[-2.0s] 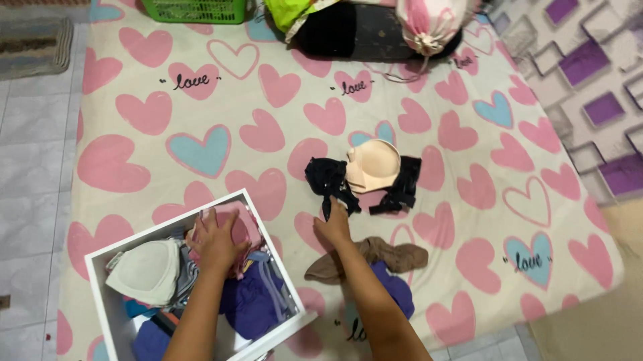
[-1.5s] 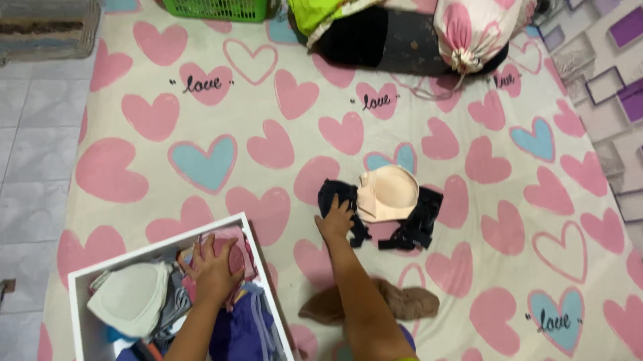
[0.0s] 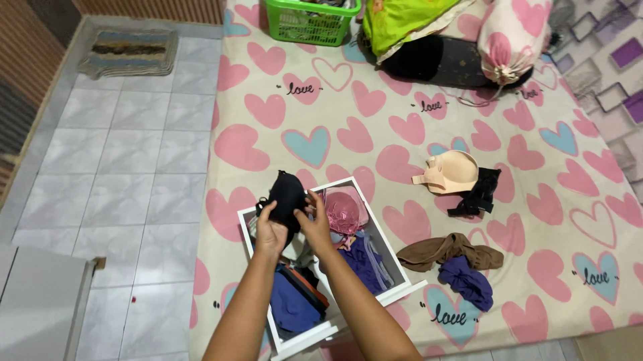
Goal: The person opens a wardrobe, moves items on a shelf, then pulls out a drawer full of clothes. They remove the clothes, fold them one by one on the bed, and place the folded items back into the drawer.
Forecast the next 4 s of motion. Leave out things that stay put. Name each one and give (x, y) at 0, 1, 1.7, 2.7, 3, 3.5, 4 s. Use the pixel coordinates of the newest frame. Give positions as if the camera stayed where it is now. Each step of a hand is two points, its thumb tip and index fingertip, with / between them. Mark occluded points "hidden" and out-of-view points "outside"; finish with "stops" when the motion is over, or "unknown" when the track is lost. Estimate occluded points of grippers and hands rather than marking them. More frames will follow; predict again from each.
black bra with thin straps: (286, 199) (293, 199) (308, 177) (375, 147) stops
black bra with lettered band: (480, 192) (480, 192) (456, 171) (462, 157) (418, 177) (398, 182) (402, 196)
beige bra: (450, 172) (450, 172) (450, 172) (450, 172) (450, 172) (424, 155) (419, 165)
left hand: (273, 202)/(280, 194) (296, 209)/(293, 193) (303, 195)/(291, 179) (404, 179)/(414, 190) (387, 161)/(408, 170) (391, 179)/(391, 177) (399, 192)/(396, 188)
right hand: (296, 211)/(308, 190) (290, 216)/(292, 206) (438, 186)/(444, 188) (489, 158)/(483, 149) (439, 165)/(435, 163) (431, 160)/(439, 151) (434, 165)/(438, 164)

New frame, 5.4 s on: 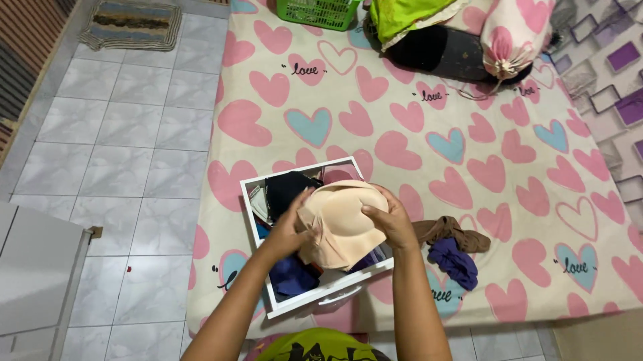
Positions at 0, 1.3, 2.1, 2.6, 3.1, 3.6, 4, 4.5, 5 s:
black bra with lettered band: (287, 191) (287, 191) (287, 191) (287, 191) (287, 191) (304, 224) (296, 231) (320, 243) (328, 245)
beige bra: (343, 223) (386, 217) (352, 294) (308, 289) (268, 285) (245, 274) (249, 270) (244, 241) (304, 195)
white bra: (259, 204) (259, 204) (259, 204) (259, 204) (259, 204) (259, 204) (259, 204) (298, 228) (310, 234)
left hand: (319, 231)/(303, 189) (337, 233)/(326, 237) (267, 261)/(298, 243) (268, 275)/(262, 251) (239, 280)/(239, 266) (224, 270)/(225, 260) (228, 269)/(230, 259) (231, 244)/(227, 235) (300, 193)/(287, 183)
right hand: (366, 208)/(366, 189) (393, 203)/(393, 178) (350, 300)/(338, 302) (316, 273)/(296, 258) (306, 221)/(304, 211) (300, 251)/(300, 209) (299, 242)/(291, 203) (323, 256)/(310, 225) (332, 263)/(321, 232)

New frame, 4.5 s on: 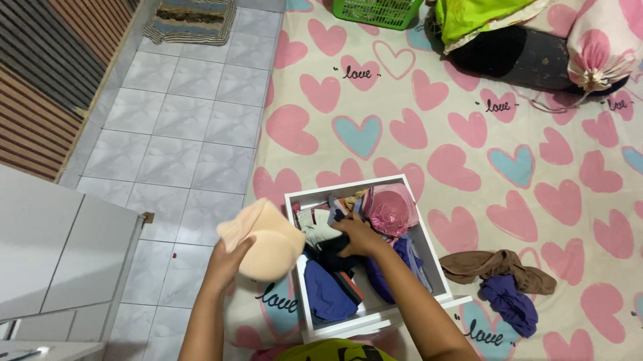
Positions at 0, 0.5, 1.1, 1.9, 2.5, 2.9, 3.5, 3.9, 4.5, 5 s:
black bra with lettered band: (340, 249) (347, 253) (319, 227) (316, 203) (326, 195) (328, 191) (333, 186) (333, 177) (352, 192) (352, 192)
beige bra: (263, 242) (327, 198) (290, 201) (290, 201) hidden hidden hidden hidden hidden hidden
white bra: (318, 229) (331, 235) (325, 256) (332, 222) stops
purple underwear: (509, 305) (509, 305) (509, 305) (509, 305) (509, 305) (509, 305) (509, 305) (509, 305) (553, 279) outside
left hand: (252, 239)/(250, 229) (324, 193)/(312, 181) (288, 212)/(294, 214) (325, 225)/(313, 192) (327, 213)/(311, 180) (327, 211)/(315, 179) (337, 202)/(315, 173) (335, 185)/(307, 157) (462, 249)/(463, 230) (544, 259)/(545, 240)
right hand: (341, 259)/(331, 226) (349, 268)/(341, 235) (317, 217)/(324, 199) (322, 197)/(327, 195) (346, 203)/(360, 187) (327, 200)/(344, 188) (345, 211)/(345, 204) (464, 241)/(458, 236) (524, 239)/(510, 237) (561, 246)/(560, 233)

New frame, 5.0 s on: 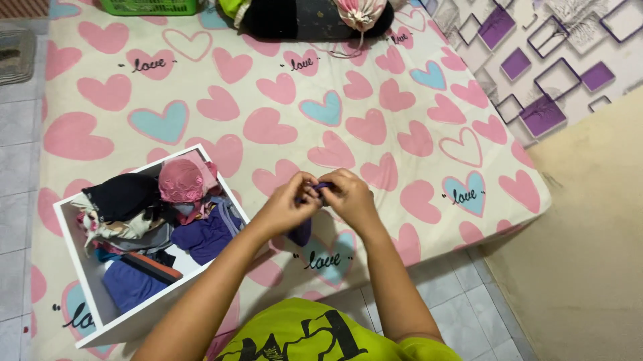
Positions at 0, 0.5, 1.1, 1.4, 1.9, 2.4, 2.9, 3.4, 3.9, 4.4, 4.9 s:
purple underwear: (304, 216) (301, 244) (124, 305) (78, 319) (52, 257) outside outside outside outside (44, 263) (67, 310)
left hand: (318, 203)/(316, 186) (307, 216)/(310, 188) (194, 232)/(188, 209) (108, 240)/(90, 234) (41, 183)/(73, 176) outside/(45, 175) outside/(7, 223) outside outside (134, 256)/(158, 246) (168, 202)/(181, 168)
right hand: (325, 187)/(321, 176) (307, 206)/(298, 174) (264, 206)/(256, 182) (288, 203)/(284, 184) (250, 242)/(251, 232) (192, 239)/(153, 237) (211, 295)/(223, 283) (176, 238)/(186, 197) (224, 141)/(238, 146) (216, 152)/(264, 124) (215, 223)/(174, 189)

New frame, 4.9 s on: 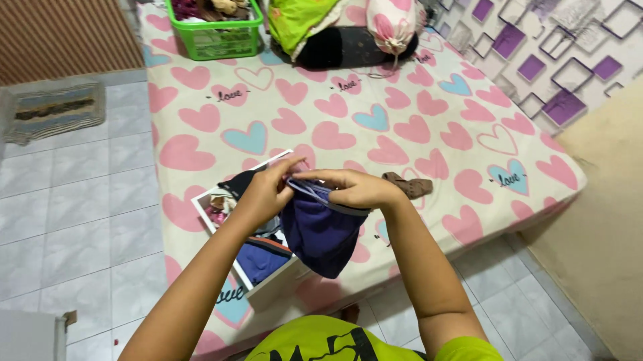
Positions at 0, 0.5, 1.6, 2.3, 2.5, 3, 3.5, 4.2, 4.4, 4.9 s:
purple underwear: (321, 229) (387, 196) (381, 257) (394, 249) stops
brown underwear: (407, 186) hidden (366, 218) (370, 197) (365, 212) (334, 222) (300, 232) (270, 220) (277, 210) (296, 215)
left hand: (290, 189)/(301, 160) (359, 173)/(358, 171) (356, 264)/(347, 258) (323, 201)/(323, 195) (335, 183)/(332, 177) (304, 195)/(289, 164) (265, 271)/(270, 242) (222, 233)/(204, 235) (210, 216)/(200, 214) (215, 184)/(213, 188)
right hand: (334, 203)/(297, 177) (408, 185)/(405, 178) (383, 221)/(389, 208) (394, 189)/(384, 191) (371, 207)/(365, 196) (312, 179)/(313, 168) (339, 171)/(324, 174) (336, 164)/(343, 160) (346, 161)/(355, 160) (358, 155)/(355, 152)

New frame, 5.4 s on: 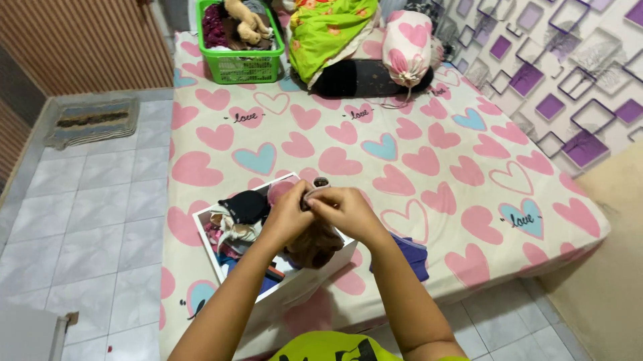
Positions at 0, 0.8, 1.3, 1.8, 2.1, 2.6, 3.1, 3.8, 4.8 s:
brown underwear: (314, 233) (400, 191) (378, 238) (369, 225) (376, 226) (397, 234) (381, 256) (363, 210) (300, 235)
left hand: (320, 210)/(313, 196) (378, 171)/(382, 164) (355, 252)/(357, 250) (350, 214)/(349, 203) (355, 222)/(356, 215) (368, 223)/(372, 216) (325, 214)/(328, 201) (292, 238)/(294, 231) (306, 275)/(295, 241)
right hand: (314, 203)/(311, 198) (419, 190)/(411, 181) (394, 258)/(391, 255) (377, 227)/(381, 211) (377, 225)/(375, 221) (400, 234)/(393, 227) (387, 246)/(383, 234) (380, 207)/(377, 205) (309, 263)/(306, 233)

